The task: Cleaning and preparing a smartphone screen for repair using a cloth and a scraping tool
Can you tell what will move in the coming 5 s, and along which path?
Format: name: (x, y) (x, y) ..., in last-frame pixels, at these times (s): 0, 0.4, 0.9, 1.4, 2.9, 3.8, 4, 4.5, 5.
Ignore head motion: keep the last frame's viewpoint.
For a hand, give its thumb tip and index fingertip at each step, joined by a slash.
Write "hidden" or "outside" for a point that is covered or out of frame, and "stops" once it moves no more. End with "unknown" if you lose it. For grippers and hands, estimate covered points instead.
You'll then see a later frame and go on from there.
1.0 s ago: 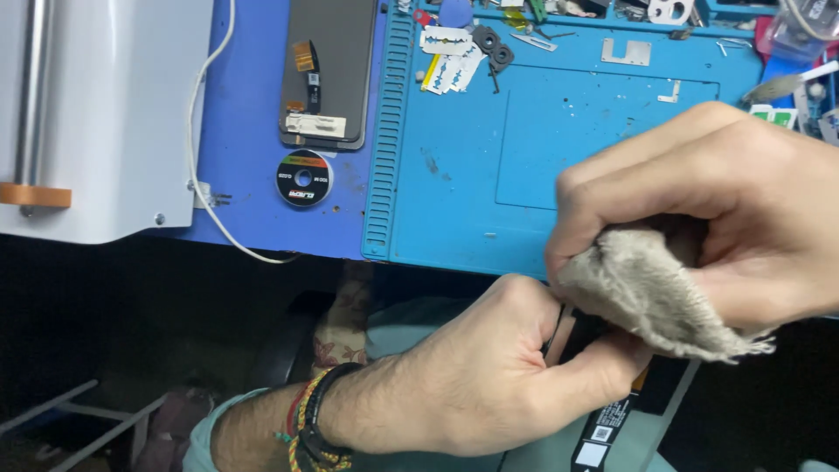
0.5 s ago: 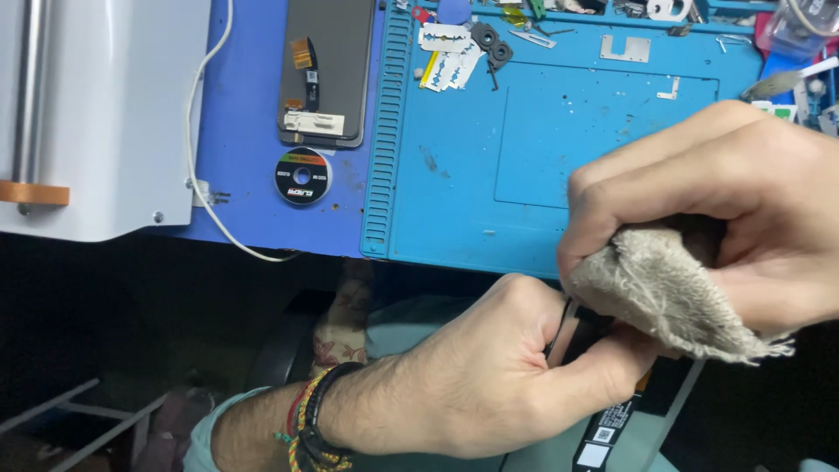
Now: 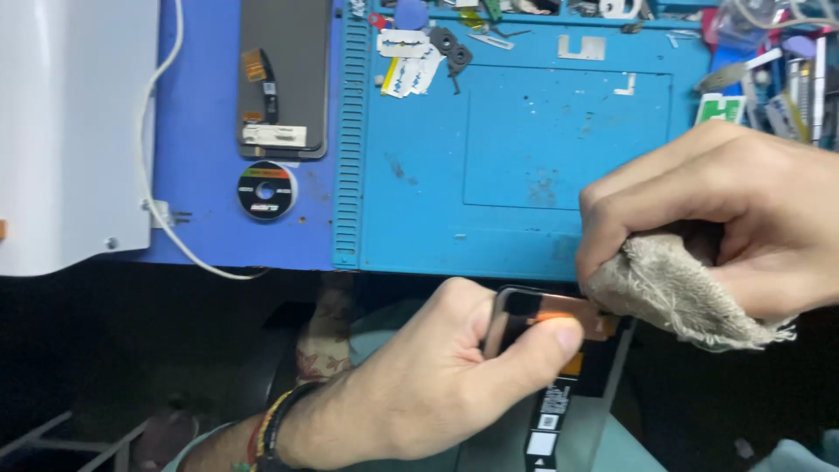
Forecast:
smartphone screen with flex cable and copper patch: (544, 409) (513, 391) (556, 261) (504, 130) (548, 175) (519, 160) (492, 130) (486, 130) (485, 133)
frayed beige cloth: hidden (731, 265) (734, 242) (674, 327) (675, 259) (627, 239) (623, 282) (643, 294) (646, 309)
left hand: (581, 324)/(504, 358) (533, 327)/(558, 306) (433, 320)/(529, 306) (551, 135)/(546, 132) (590, 193)/(591, 161) (545, 157)/(541, 164) (526, 130)/(525, 139) (508, 123)/(510, 113) (484, 120)/(471, 94)

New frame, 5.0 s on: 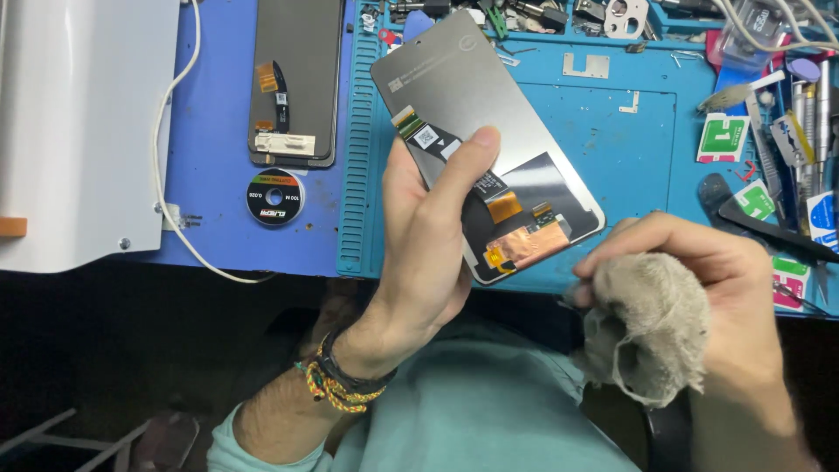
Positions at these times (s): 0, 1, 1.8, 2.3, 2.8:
smartphone screen with flex cable and copper patch: (486, 147) (490, 150) (449, 194) hidden hidden
frayed beige cloth: (644, 325) (655, 298) (638, 317) (643, 367) (663, 375)
left hand: (485, 135)/(474, 109) (493, 143)/(476, 114) (565, 259)/(530, 116) unknown
right hand: (596, 273)/(594, 274) (646, 239)/(636, 231) (633, 312)/(630, 266) (618, 332)/(610, 300) (656, 338)/(611, 299)

